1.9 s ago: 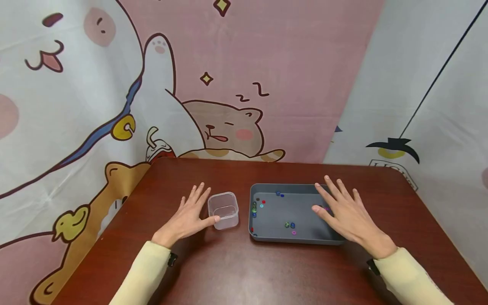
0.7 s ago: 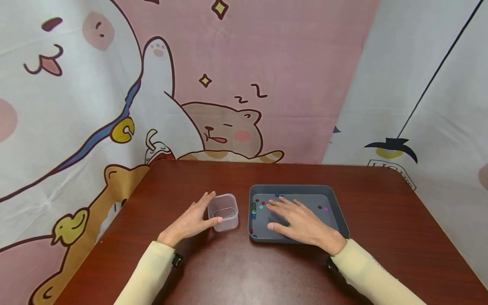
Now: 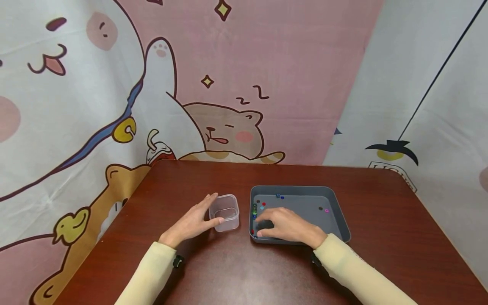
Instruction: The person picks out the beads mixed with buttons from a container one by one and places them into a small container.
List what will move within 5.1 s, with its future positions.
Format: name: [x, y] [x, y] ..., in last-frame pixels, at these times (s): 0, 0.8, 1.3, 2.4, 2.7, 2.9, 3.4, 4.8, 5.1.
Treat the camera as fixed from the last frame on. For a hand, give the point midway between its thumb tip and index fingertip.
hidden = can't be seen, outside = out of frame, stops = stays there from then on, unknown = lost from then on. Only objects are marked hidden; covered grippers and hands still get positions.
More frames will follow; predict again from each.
blue bead: [255, 236] [255, 234] [255, 233] [231, 202] [230, 204] [231, 206] [232, 210] stops
right hand: [262, 230] [260, 236] [261, 232] [236, 204] [234, 207] [235, 206] [258, 192] [299, 221] [298, 226]

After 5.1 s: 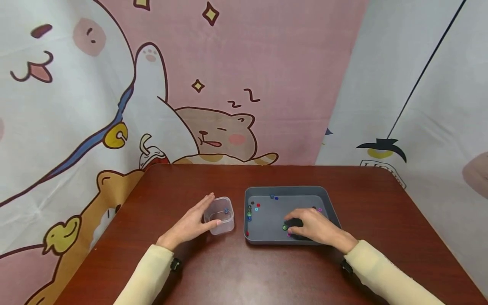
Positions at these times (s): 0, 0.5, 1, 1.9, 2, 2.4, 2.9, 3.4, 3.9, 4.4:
dark blue bead: hidden hidden [291, 228] [260, 193] [255, 192] [229, 200] [224, 207] [221, 215] stops
right hand: [292, 227] [292, 228] [295, 229] [265, 195] [258, 193] [235, 200] [229, 207] [240, 203] [270, 202] [286, 210]

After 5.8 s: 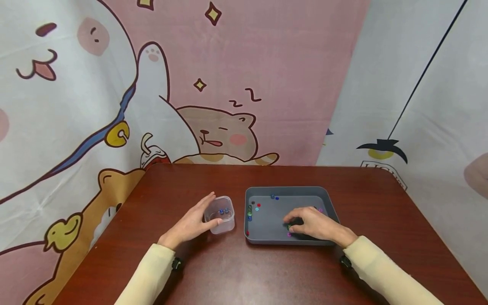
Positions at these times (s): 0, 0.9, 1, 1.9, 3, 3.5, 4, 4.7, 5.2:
green bead: [289, 227] [289, 226] [289, 226] [280, 208] [238, 193] [225, 199] [223, 206] [229, 213] [229, 213]
right hand: [292, 228] [293, 229] [293, 229] [285, 211] [243, 194] [230, 200] [227, 207] [238, 193] [260, 181]

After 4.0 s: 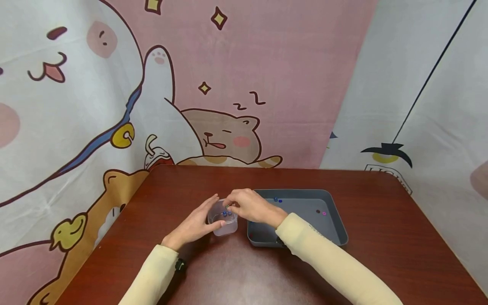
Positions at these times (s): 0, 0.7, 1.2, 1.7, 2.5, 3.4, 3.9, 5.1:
right hand: [230, 209] [241, 195] [263, 183] [275, 191] [280, 202] stops

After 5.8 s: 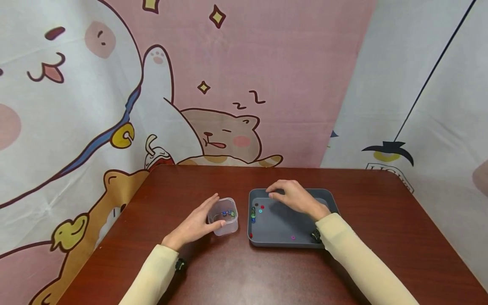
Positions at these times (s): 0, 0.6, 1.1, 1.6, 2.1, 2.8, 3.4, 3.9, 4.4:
blue bead: [268, 193] [253, 189] [236, 198] [231, 201] [229, 207] [227, 216] stops
right hand: [273, 194] [258, 191] [241, 198] [234, 203] [234, 207] [254, 195] [259, 206] stops

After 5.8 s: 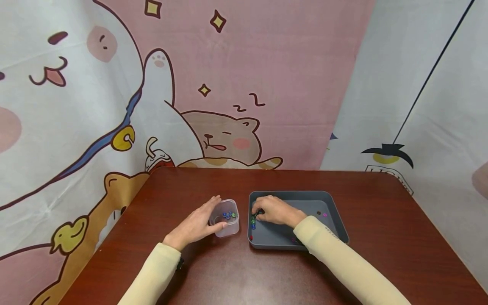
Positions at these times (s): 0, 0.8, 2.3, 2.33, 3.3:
green bead: [254, 218] [253, 200] [232, 203] [233, 204] [230, 220]
right hand: [259, 218] [257, 202] [236, 206] [236, 207] [245, 193]

